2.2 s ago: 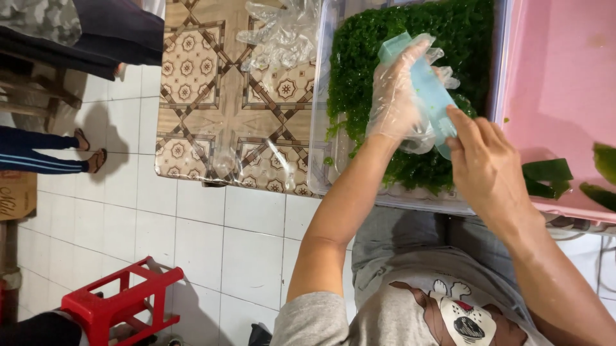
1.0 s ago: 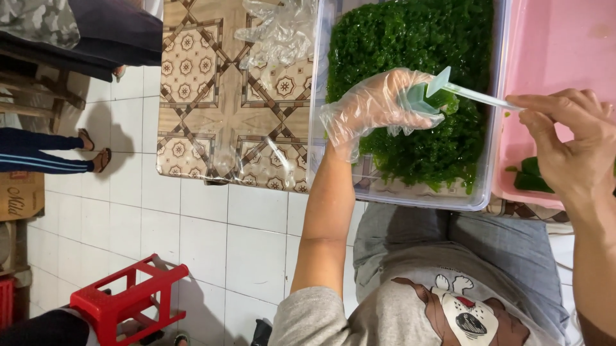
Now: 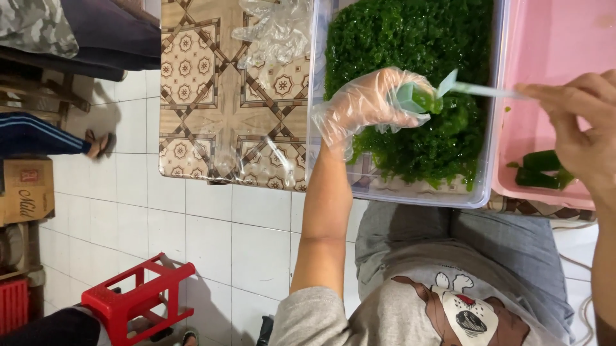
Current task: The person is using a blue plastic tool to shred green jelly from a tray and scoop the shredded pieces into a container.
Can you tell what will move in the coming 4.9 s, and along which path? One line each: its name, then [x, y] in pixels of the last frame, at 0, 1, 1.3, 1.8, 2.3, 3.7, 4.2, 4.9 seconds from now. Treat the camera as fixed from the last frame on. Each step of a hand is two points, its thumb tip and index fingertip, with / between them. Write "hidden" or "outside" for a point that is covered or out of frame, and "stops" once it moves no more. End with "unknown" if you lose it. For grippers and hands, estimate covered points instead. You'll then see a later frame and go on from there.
blue plastic shredder tube: [409, 97] [416, 104] [404, 92] [400, 74] [411, 77] [412, 79] [418, 81] [428, 80]
pale blue plastic plunger: [486, 91] [470, 107] [470, 133] [487, 179] stops
thin green jelly slice: outside outside outside outside outside outside outside [516, 121]
left hand: [422, 125]/[437, 100] [425, 131]/[430, 117] [422, 117]/[428, 102] [361, 1]/outside [374, 8]/[406, 8] [380, 14]/[408, 13] [385, 16]/[414, 16] [366, 33]/[392, 32]
right hand: [540, 98]/[523, 88] [538, 99]/[511, 101] [538, 130]/[509, 132] outside outside outside outside [520, 119]/[515, 107]

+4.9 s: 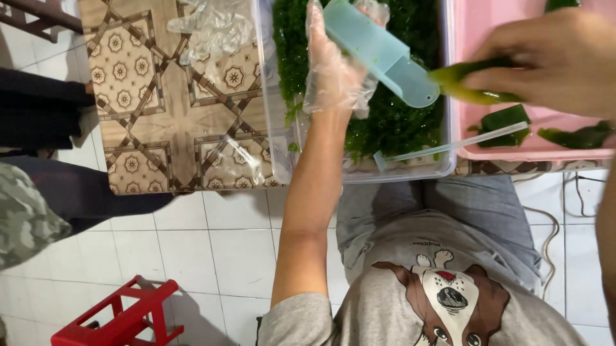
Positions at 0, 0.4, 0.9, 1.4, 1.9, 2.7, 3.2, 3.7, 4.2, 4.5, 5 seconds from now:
blue plastic shredder tube: [379, 53] [376, 47] [380, 49] [380, 48] [374, 46] [398, 33] [384, 46] [385, 50] [392, 48] stops
thin green jelly slice: [469, 82] [398, 66] [411, 73] [408, 74] [388, 66] [399, 61] [390, 75] [390, 78] [402, 78] stops
dark green jelly piece: [577, 136] [577, 136] [577, 136] [577, 136] [577, 136] [601, 141] [567, 111] [542, 77] [531, 68] [547, 69] [536, 60]
left hand: [309, 8]/[336, 6] [307, 1]/outside [312, 3]/[350, 5] [313, 3]/[354, 5] [310, 3]/outside outside outside outside outside outside outside
right hand: [472, 80]/[466, 69] [458, 39]/[440, 30] [441, 63]/[415, 64] [437, 63]/[411, 67] [511, 40]/[500, 38] [589, 153]/[559, 142] [612, 77]/[595, 54] [551, 85]/[550, 63] [543, 66]/[541, 57] [548, 66]/[534, 55] [528, 64]/[527, 52]

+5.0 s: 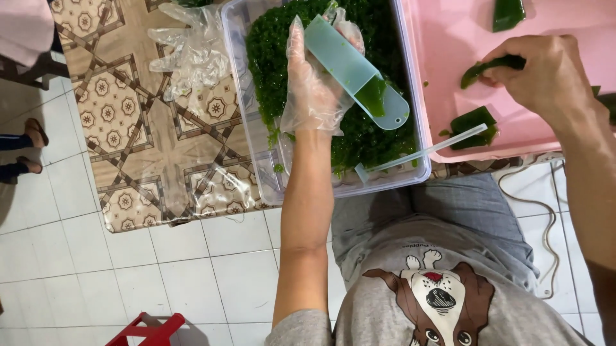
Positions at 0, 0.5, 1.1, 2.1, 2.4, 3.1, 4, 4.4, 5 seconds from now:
blue plastic shredder tube: [354, 71] [367, 69] [365, 61] [363, 62] [361, 64] stops
thin green jelly slice: [372, 96] [388, 89] [396, 85] hidden hidden hidden hidden hidden hidden
dark green jelly piece: [492, 67] [483, 53] [404, 76] [400, 73] [396, 73] [395, 72] [396, 71] [397, 68] [476, 60]
left hand: [294, 20]/[332, 24] [298, 31]/[335, 30] [301, 33]/[346, 32] [295, 31]/[342, 31] [294, 32]/[340, 31] [294, 32]/[340, 30] [301, 27]/[344, 32] [304, 28]/[347, 32] [299, 25]/[342, 27]
right hand: [486, 71]/[483, 60] [478, 55]/[465, 44] [406, 75]/[389, 65] [406, 72]/[386, 66] [404, 70]/[384, 66] [385, 78]/[378, 69] [399, 78]/[384, 68] [388, 74]/[390, 81] [476, 74]/[462, 49]

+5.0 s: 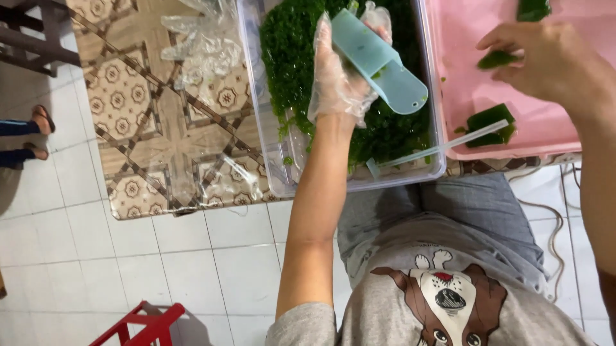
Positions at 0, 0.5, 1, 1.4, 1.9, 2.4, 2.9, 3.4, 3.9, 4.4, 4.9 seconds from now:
blue plastic shredder tube: [378, 62] [351, 56] [333, 52] [340, 57] [375, 73] [379, 68] [373, 67] [373, 70] [371, 72] [373, 71] [376, 71]
pale blue plastic plunger: [439, 148] [434, 132] [437, 82] [406, 94] [412, 106] [405, 100] hidden hidden hidden hidden hidden
left hand: [320, 18]/[364, 21] [286, 24]/[302, 19] [256, 25]/[282, 14] [268, 20]/outside [310, 15]/[345, 14] [319, 16]/[353, 17] [313, 14]/[348, 16] [315, 19]/[349, 20] [317, 19]/[351, 24] [318, 18]/[356, 20] [319, 20]/[358, 18]
right hand: [497, 74]/[483, 48] [487, 134]/[475, 131] [517, 100]/[508, 93] [477, 117]/[468, 120] [418, 110]/[424, 97] [408, 109]/[412, 101] [403, 101]/[406, 98] [409, 95]/[404, 98] [400, 96]/[404, 98] [401, 100]/[403, 99] [406, 97]/[405, 96]

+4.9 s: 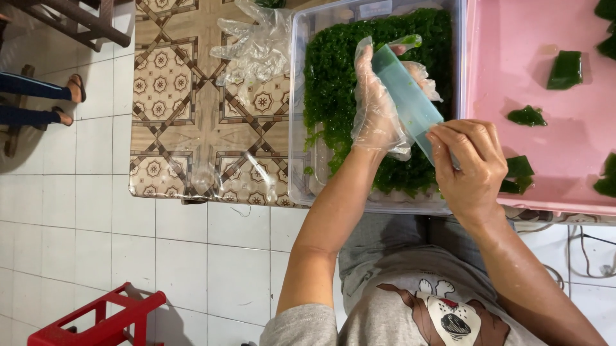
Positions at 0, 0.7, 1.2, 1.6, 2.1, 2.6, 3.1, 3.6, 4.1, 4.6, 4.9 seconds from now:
blue plastic shredder tube: [409, 101] [411, 101] [410, 101] [411, 101] [412, 101] [414, 102] [416, 103] [428, 100] [438, 99] [428, 108] [409, 117]
pale blue plastic plunger: hidden [440, 141] [443, 138] [444, 138] [447, 139] [448, 139] [447, 136] hidden hidden hidden [436, 158]
left hand: [367, 47]/[402, 52] [366, 44]/[400, 48] [365, 43]/[399, 45] [366, 43]/[400, 47] [367, 45]/[398, 47] [368, 44]/[402, 45] [368, 44]/[398, 45] [321, 18]/[348, 22] [252, 25]/outside [367, 45]/[376, 33] [372, 36]/[412, 55]
right hand: [434, 129]/[433, 128] [431, 134]/[437, 125] [429, 134]/[444, 112] [431, 134]/[445, 113] [435, 133]/[448, 108] [435, 133]/[446, 108] [419, 141]/[448, 101] [443, 148]/[454, 103] [458, 146]/[465, 105] [440, 154]/[453, 108] [407, 174]/[423, 115]

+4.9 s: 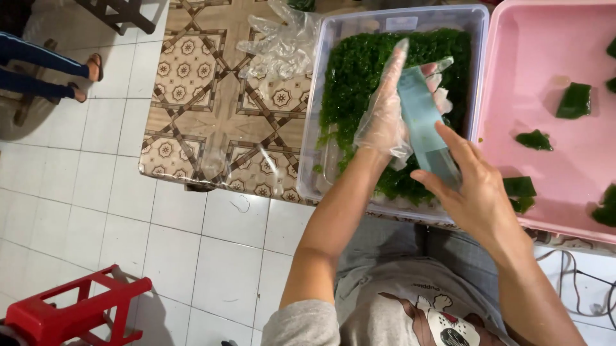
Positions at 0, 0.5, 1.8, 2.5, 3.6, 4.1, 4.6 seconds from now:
blue plastic shredder tube: [424, 125] [421, 125] [415, 120] [418, 119] [422, 124] [411, 116] [401, 107]
pale blue plastic plunger: [447, 166] [445, 158] hidden [456, 160] hidden [448, 142] [492, 147]
left hand: [399, 46]/[434, 68] [393, 62]/[413, 73] [373, 67]/[398, 79] [375, 58]/[392, 71] [387, 75]/[394, 70] [358, 64]/[366, 61] [340, 65]/[349, 65]
right hand: [417, 178]/[438, 125] [444, 162]/[447, 142] [436, 141]/[443, 136] [442, 158]/[462, 129] [438, 145]/[449, 135] [442, 161]/[451, 134] [553, 190]/[548, 174]

